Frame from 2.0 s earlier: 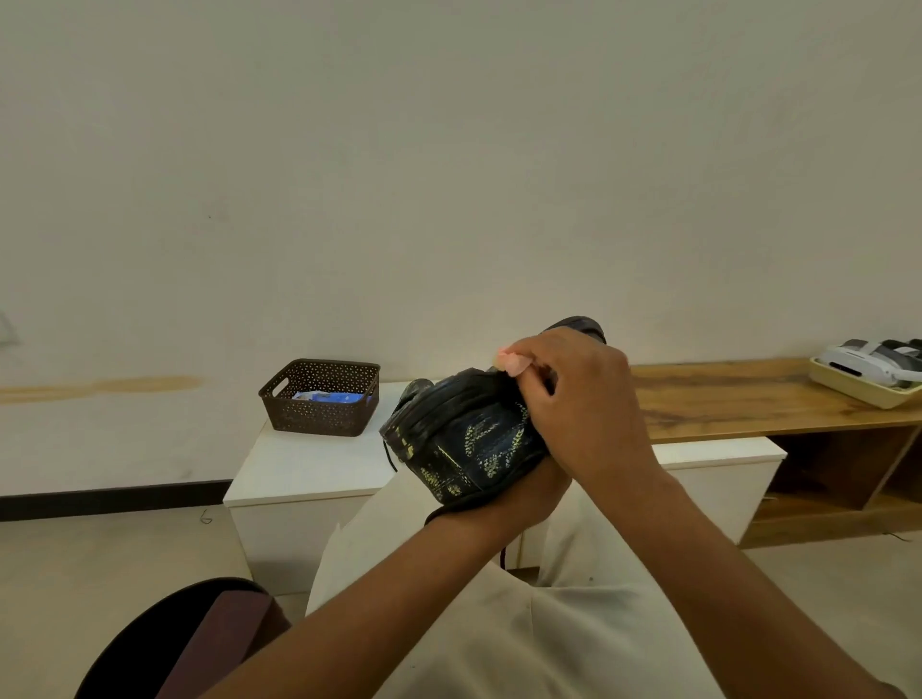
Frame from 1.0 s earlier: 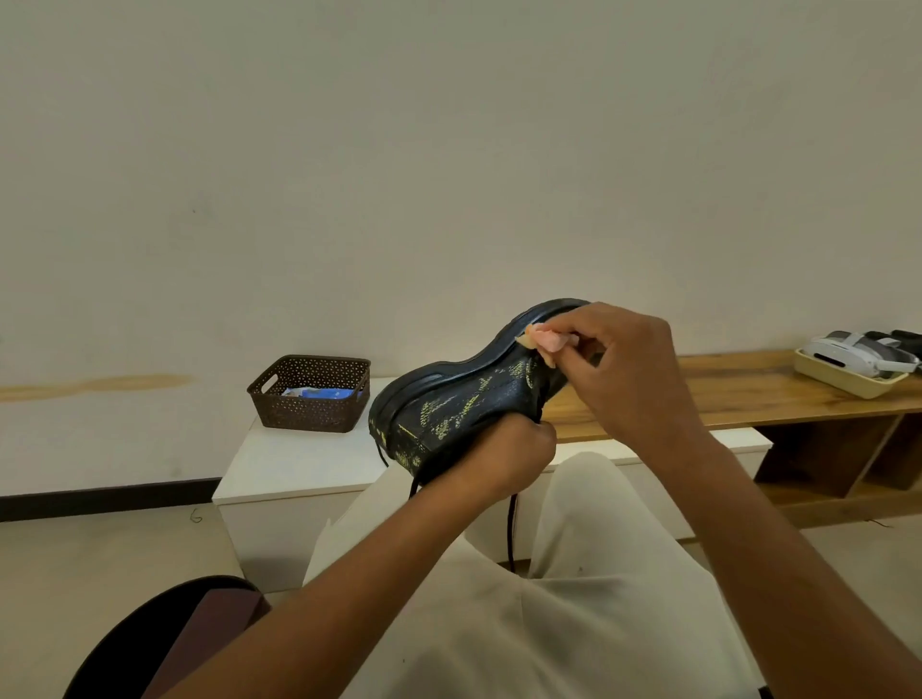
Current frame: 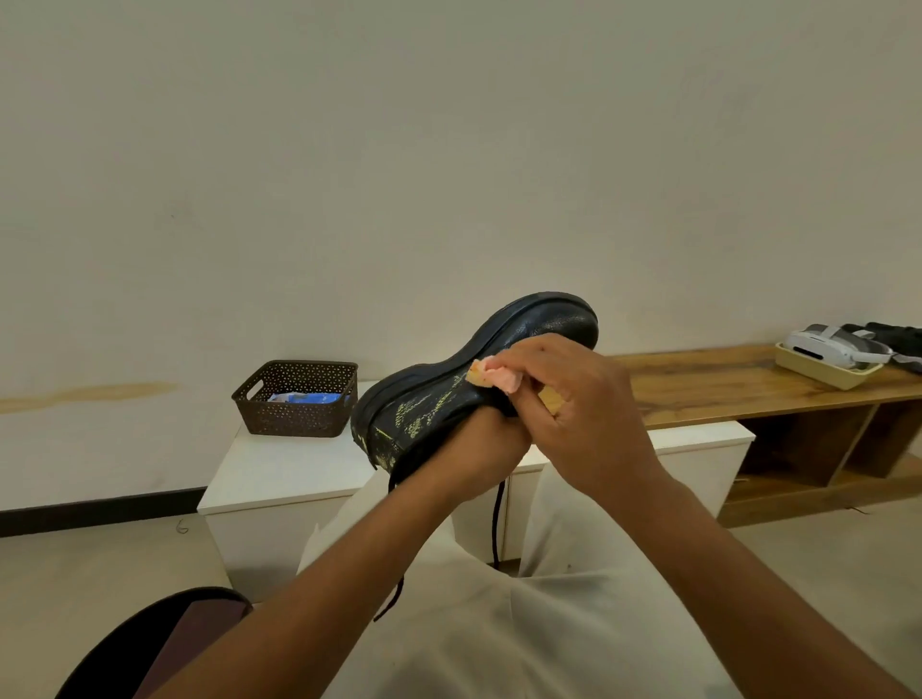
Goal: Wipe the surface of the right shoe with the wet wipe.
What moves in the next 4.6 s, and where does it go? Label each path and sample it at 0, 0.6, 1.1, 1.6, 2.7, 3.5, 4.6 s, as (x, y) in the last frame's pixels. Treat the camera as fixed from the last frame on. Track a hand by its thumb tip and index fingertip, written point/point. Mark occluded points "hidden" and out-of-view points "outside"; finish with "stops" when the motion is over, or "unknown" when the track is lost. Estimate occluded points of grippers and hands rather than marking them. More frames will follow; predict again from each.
black lace-up leather shoe: (464, 375) (480, 359) (489, 367) (479, 375) (477, 391) (472, 396) (450, 408)
crumpled pink and yellow wet wipe: (494, 376) (490, 386) (521, 353) (514, 359) (509, 359) (511, 398) (474, 438)
left hand: (533, 412)/(541, 420) (531, 408)/(553, 403) (546, 429)/(536, 423) (545, 438)/(542, 423) (517, 448)/(501, 462) (518, 433)/(521, 447) (524, 452)/(519, 430)
right hand: (511, 370)/(496, 356) (507, 379)/(486, 362) (530, 348)/(518, 338) (528, 355)/(513, 344) (524, 352)/(506, 359) (528, 388)/(504, 393) (490, 428)/(460, 434)

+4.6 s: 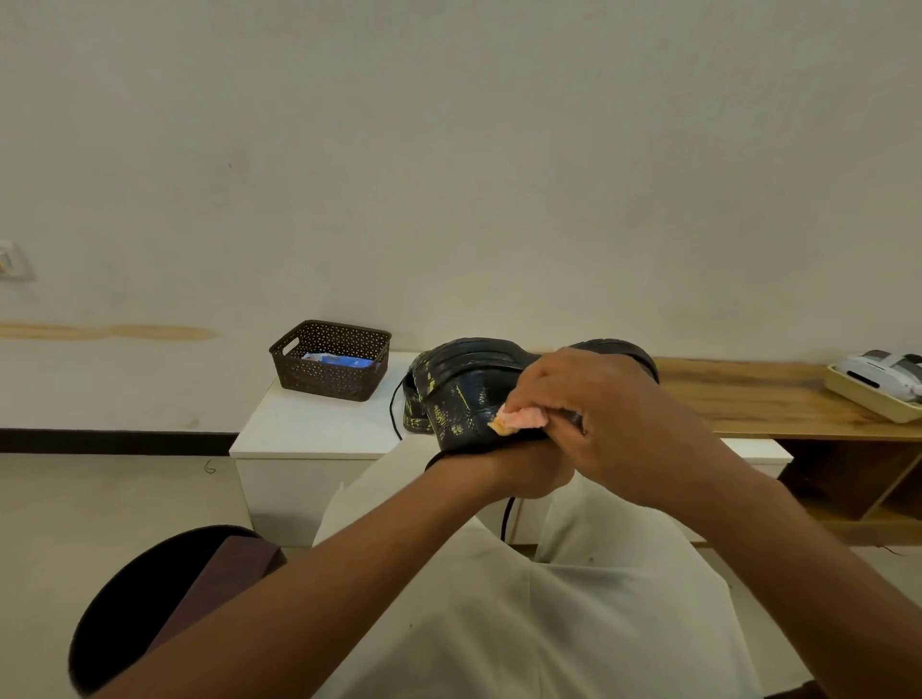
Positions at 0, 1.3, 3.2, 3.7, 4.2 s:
black lace-up leather shoe: (490, 386) (469, 412) hidden hidden (524, 361)
crumpled pink and yellow wet wipe: (519, 419) (476, 384) (435, 378) (433, 374) (580, 328)
left hand: (562, 441)/(557, 419) (541, 437)/(537, 433) unknown
right hand: (537, 411)/(504, 414) (485, 378)/(468, 377) (448, 371)/(431, 380) (446, 365)/(437, 378) (585, 328)/(575, 319)

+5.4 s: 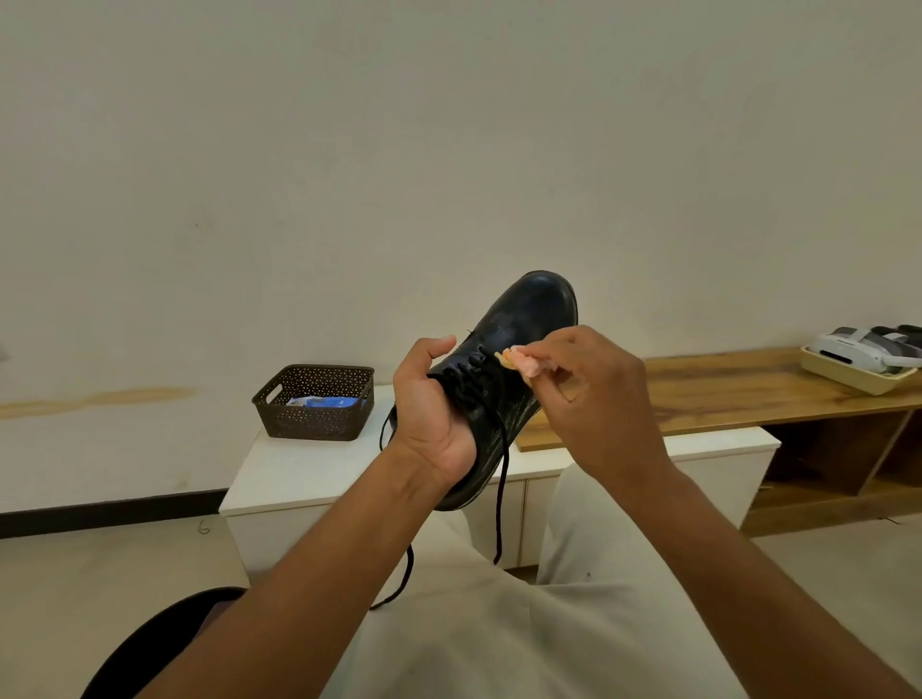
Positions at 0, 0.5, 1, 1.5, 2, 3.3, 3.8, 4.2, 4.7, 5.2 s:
black lace-up leather shoe: (493, 375) (503, 386) (508, 380) (502, 370) (504, 372) (507, 364) (503, 385) stops
crumpled pink and yellow wet wipe: (520, 362) (525, 366) (542, 350) (493, 413) (492, 418) (509, 391) (523, 387) (549, 356) (536, 378) (547, 366)
left hand: (462, 341)/(505, 340) (476, 345)/(523, 349) (481, 344)/(530, 345) (464, 329)/(519, 343) (463, 326)/(521, 343) (472, 357)/(516, 354) (471, 359)/(514, 354) (473, 359)/(510, 351) (477, 359)/(519, 353) (480, 360)/(518, 348)
right hand: (527, 359)/(520, 350) (530, 367)/(526, 364) (547, 348)/(548, 353) (495, 410)/(489, 402) (494, 419)/(489, 405) (518, 392)/(510, 381) (534, 391)/(526, 381) (557, 361)/(555, 357) (542, 375)/(542, 374) (548, 362)/(550, 370)

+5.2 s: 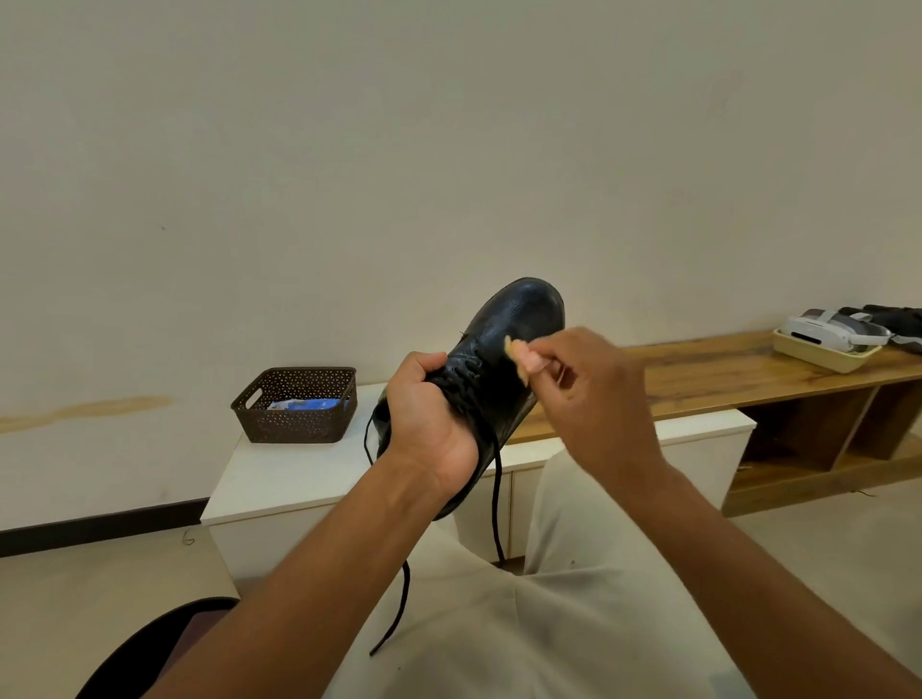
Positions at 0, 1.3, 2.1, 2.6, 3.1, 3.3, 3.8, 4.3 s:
crumpled pink and yellow wet wipe: (523, 357) (510, 329) (523, 334) (520, 340) (514, 358) (535, 347) (587, 277) (555, 322)
left hand: (456, 354)/(494, 341) (484, 374)/(515, 360) (479, 362)/(512, 346) (479, 368)/(519, 351) (470, 367)/(507, 355) (466, 365)/(503, 355) (433, 386)/(462, 390) (418, 386)/(448, 391)
right hand: (524, 353)/(526, 362) (512, 325)/(508, 332) (527, 321)/(534, 346) (524, 332)/(523, 343) (519, 352)/(517, 352) (541, 348)/(541, 337) (594, 273)/(585, 262) (558, 316)/(560, 317)

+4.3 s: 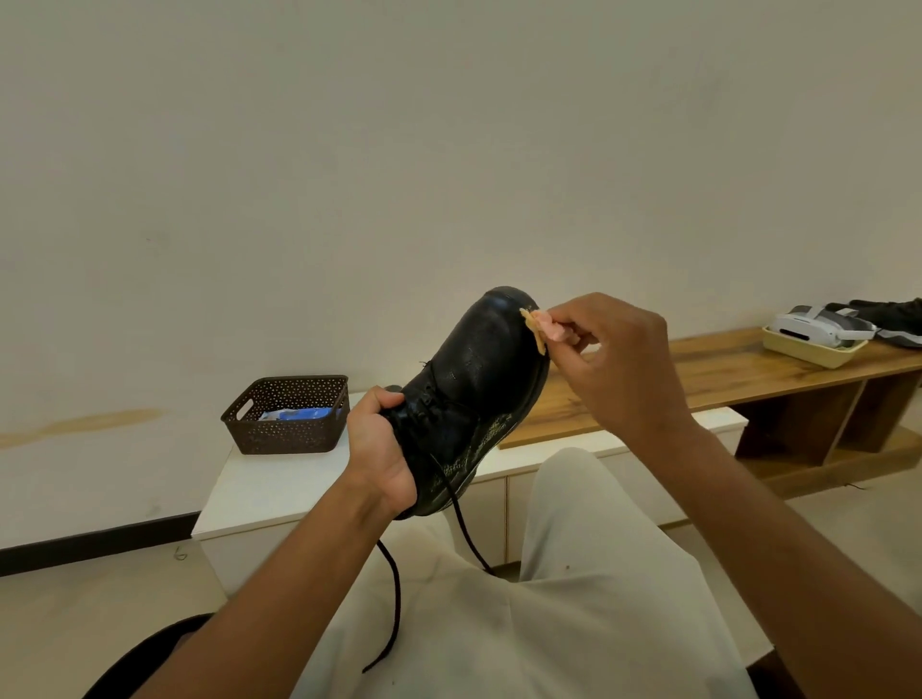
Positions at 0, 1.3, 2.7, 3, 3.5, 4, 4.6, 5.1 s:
black lace-up leather shoe: (464, 396) (468, 388) (458, 392) (457, 396) (453, 403) (452, 402) (455, 405) (444, 394)
crumpled pink and yellow wet wipe: (543, 327) (521, 330) (483, 404) (507, 382) (517, 346) (508, 305) (492, 286) (492, 310)
left hand: (408, 394)/(438, 398) (408, 355)/(451, 347) (406, 368)/(450, 360) (401, 372)/(440, 362) (403, 386)/(420, 381) (409, 396)/(429, 386) (415, 407)/(444, 395) (408, 401)/(433, 387)
right hand: (545, 321)/(548, 322) (525, 335)/(527, 322) (488, 403)/(487, 395) (511, 385)/(515, 381) (523, 345)/(533, 364) (512, 305)/(516, 316) (495, 281)/(499, 294) (496, 304)/(506, 327)

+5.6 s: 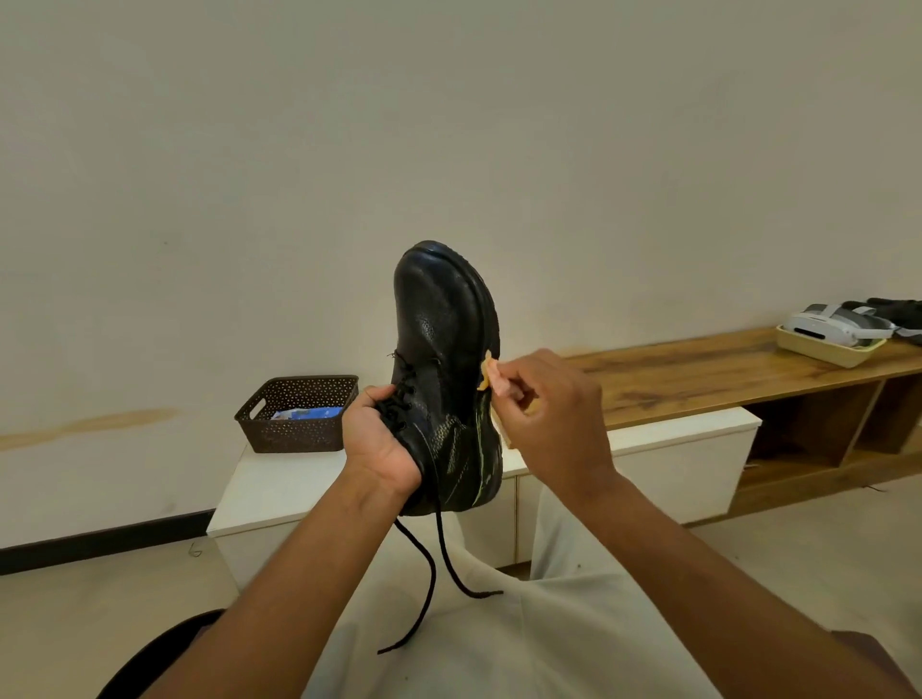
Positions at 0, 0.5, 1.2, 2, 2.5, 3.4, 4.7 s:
black lace-up leather shoe: (441, 379) (430, 367) (436, 366) (440, 369) (444, 363) (452, 370) (448, 360)
crumpled pink and yellow wet wipe: (493, 373) (473, 419) (494, 327) (485, 392) (476, 388) (438, 446) (462, 386)
left hand: (402, 384)/(422, 368) (390, 372)/(412, 352) (400, 373)/(419, 357) (398, 373)/(418, 359) (386, 344)/(431, 338) (413, 368)/(434, 352) (406, 362)/(430, 346)
right hand: (497, 376)/(502, 385) (476, 424)/(481, 428) (494, 325)/(499, 335) (487, 398)/(494, 407) (477, 394)/(479, 375) (446, 450)/(446, 432) (467, 391)/(473, 378)

